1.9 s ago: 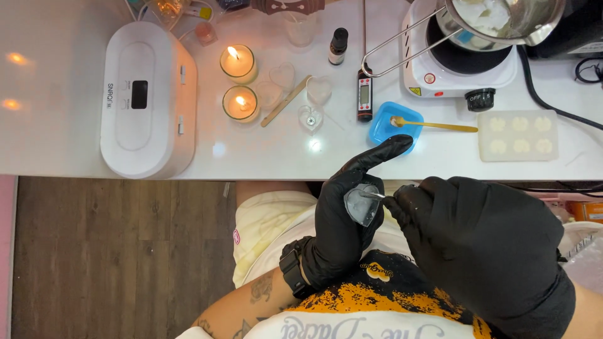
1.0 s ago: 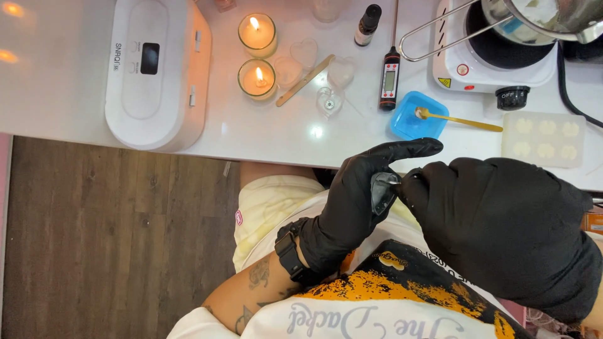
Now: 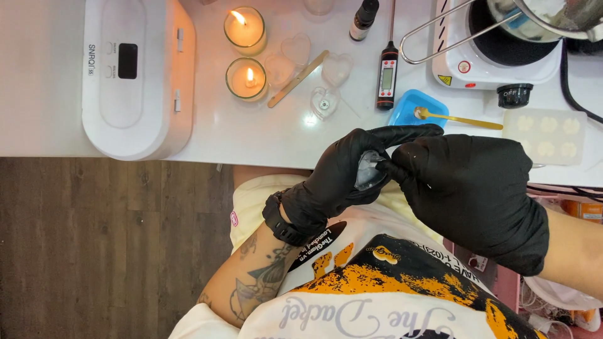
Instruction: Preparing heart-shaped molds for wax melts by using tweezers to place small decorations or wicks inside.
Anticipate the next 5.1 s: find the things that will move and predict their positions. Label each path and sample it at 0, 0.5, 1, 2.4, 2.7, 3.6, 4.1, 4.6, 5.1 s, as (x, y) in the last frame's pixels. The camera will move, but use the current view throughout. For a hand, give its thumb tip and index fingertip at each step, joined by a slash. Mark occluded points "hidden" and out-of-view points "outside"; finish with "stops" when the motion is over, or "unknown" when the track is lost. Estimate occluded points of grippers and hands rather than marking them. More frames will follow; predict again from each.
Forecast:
clear heart-shaped mold with white wax: (368, 170) (363, 168) (361, 172) (433, 138) (457, 113) (465, 120) (462, 116) (473, 99) (457, 120)
slim metal scraping tool: (376, 163) hidden hidden (429, 152) (521, 109) (502, 106) (466, 115) (595, 7) (506, 111)
left hand: (388, 174)/(380, 154) (377, 165)/(371, 158) (370, 138)/(399, 109) (414, 99)/(450, 63) (423, 71)/(483, 78) (486, 116)/(490, 68) (465, 69)/(465, 122) (478, 40)/(525, 112) (456, 76)/(459, 129)
right hand: (400, 171)/(408, 167) (385, 170)/(390, 152) (378, 176)/(385, 167) (435, 161)/(444, 150) (506, 121)/(517, 86) (516, 134)/(520, 120) (475, 124)/(494, 128) (580, 5)/outside (534, 124)/(540, 104)

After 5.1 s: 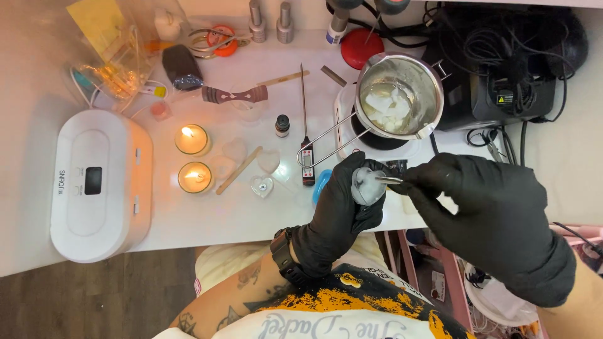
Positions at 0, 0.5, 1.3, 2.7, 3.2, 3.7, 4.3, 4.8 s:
clear heart-shaped mold with white wax: (367, 186) (363, 196) (359, 192) (365, 199) (364, 213) (363, 193) (361, 197) (348, 187)
slim metal scraping tool: (392, 181) (376, 192) (365, 185) (384, 191) (385, 208) (377, 195) (378, 199) (352, 197)
left hand: (360, 155)/(370, 193) (374, 198)/(366, 165) (359, 192)/(350, 162) (372, 170)/(380, 188) (376, 187)/(376, 216) (364, 165)/(377, 193) (375, 194)/(381, 176) (349, 166)/(360, 178)
right hand: (411, 188)/(411, 175) (413, 211)/(408, 198) (395, 203)/(384, 189) (417, 208)/(420, 192) (413, 230)/(415, 211) (393, 210)/(400, 206) (395, 212)/(405, 208) (365, 205)/(373, 204)

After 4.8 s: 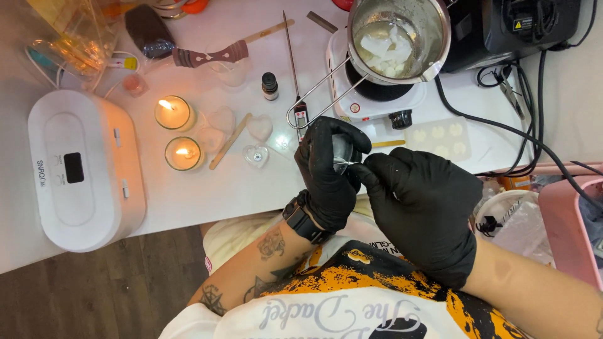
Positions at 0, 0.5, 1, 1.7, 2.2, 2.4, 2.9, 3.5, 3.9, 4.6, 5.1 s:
clear heart-shaped mold with white wax: (342, 153) (350, 147) (352, 151) (361, 166) (363, 157) (359, 147) (356, 146) (361, 145) (358, 147) (362, 155) (369, 167)
slim metal scraping tool: (347, 163) (380, 147) (440, 19) (394, 165) (371, 147) (359, 139) (354, 134) (356, 129) (352, 131) (365, 142) (388, 152)
left hand: (340, 128)/(355, 140) (327, 123)/(366, 127) (334, 124)/(381, 135) (351, 127)/(390, 183) (346, 129)/(376, 155) (341, 128)/(370, 138) (324, 124)/(361, 137) (354, 127)/(364, 142) (353, 125)/(365, 153) (365, 150)/(361, 127) (365, 130)/(367, 189)
right hand: (362, 171)/(370, 169) (390, 153)/(402, 149) (461, 27)/(469, 15) (421, 177)/(413, 155) (390, 176)/(395, 156) (387, 172)/(389, 160) (391, 155)/(387, 146) (388, 149)/(374, 138) (385, 149)/(370, 137) (389, 171)/(378, 134) (506, 164)/(451, 183)

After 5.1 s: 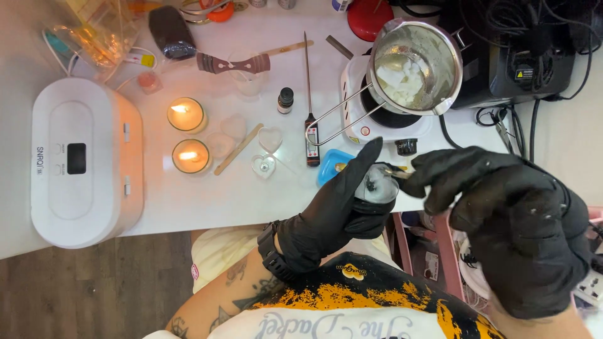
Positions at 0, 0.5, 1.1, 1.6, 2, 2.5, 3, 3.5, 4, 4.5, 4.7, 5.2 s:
clear heart-shaped mold with white wax: (376, 186) (397, 190) (392, 187) (392, 188) (388, 183) (386, 205) (393, 213) (372, 187) (381, 187) (379, 192) (376, 194) (358, 190)
slim metal scraping tool: (400, 173) (430, 183) (423, 176) (421, 174) (422, 176) (432, 193) (437, 204) (457, 198) (417, 186) (403, 178) (392, 181) (369, 179)
left hand: (374, 150)/(373, 206) (410, 208)/(421, 184) (405, 201)/(408, 185) (402, 207)/(406, 181) (403, 199)/(405, 179) (386, 164)/(408, 197) (397, 193)/(415, 198) (368, 149)/(392, 191) (358, 153)/(399, 170) (356, 164)/(387, 172) (361, 170)/(384, 173) (351, 177)/(347, 151)
right hand: (513, 195)/(457, 208) (551, 230)/(534, 227) (573, 164)/(522, 209) (568, 143)/(523, 191) (577, 169)/(528, 208) unknown

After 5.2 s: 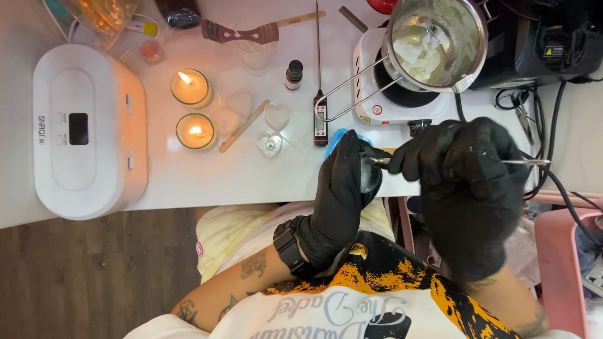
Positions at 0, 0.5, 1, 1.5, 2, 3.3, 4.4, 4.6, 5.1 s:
clear heart-shaped mold with white wax: (369, 174) (357, 162) (362, 176) (364, 179) (364, 179) (367, 180) (365, 174) (366, 169) (369, 176)
slim metal scraping tool: (386, 161) (364, 151) (377, 161) (378, 163) (379, 167) (383, 170) (396, 177) (392, 160) (379, 165)
left hand: (362, 160)/(359, 134) (330, 136)/(359, 146) (340, 141)/(366, 160) (352, 139)/(373, 159) (363, 144)/(378, 159) (367, 141)/(386, 173) (367, 159)/(380, 147) (347, 130)/(390, 155) (351, 138)/(383, 158)
right hand: (509, 139)/(472, 184) (397, 160)/(404, 149) (386, 177)/(407, 174) (387, 184)/(410, 184) (396, 180)/(420, 188) (394, 192)/(415, 188) (416, 196)/(424, 175) (413, 189)/(420, 157) (415, 181)/(426, 175)

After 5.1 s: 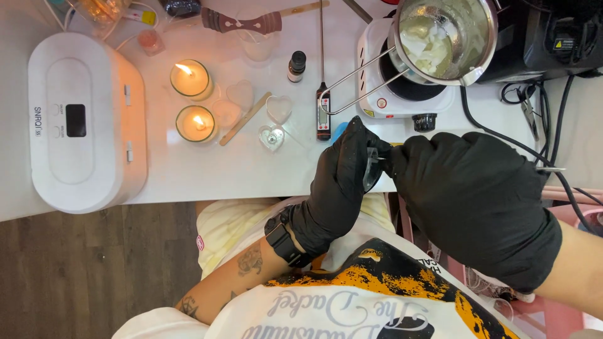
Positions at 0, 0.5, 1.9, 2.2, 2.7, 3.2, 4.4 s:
clear heart-shaped mold with white wax: (371, 169) (374, 176) (373, 190) (378, 193) (377, 181) (368, 171) (390, 188)
slim metal scraping tool: (382, 159) (381, 166) hidden (381, 195) (381, 189) (381, 179) (425, 197)
left hand: (353, 131)/(385, 151) (370, 151)/(374, 153) (379, 185)/(388, 142) (376, 186)/(386, 142) (380, 162)/(385, 147) (355, 125)/(389, 156) (404, 192)/(397, 147)
right hand: (417, 174)/(429, 169) (408, 179)/(437, 177) (390, 192)/(411, 199) (393, 195)/(403, 215) (396, 192)/(404, 214) (410, 190)/(404, 188) (423, 210)/(403, 163)

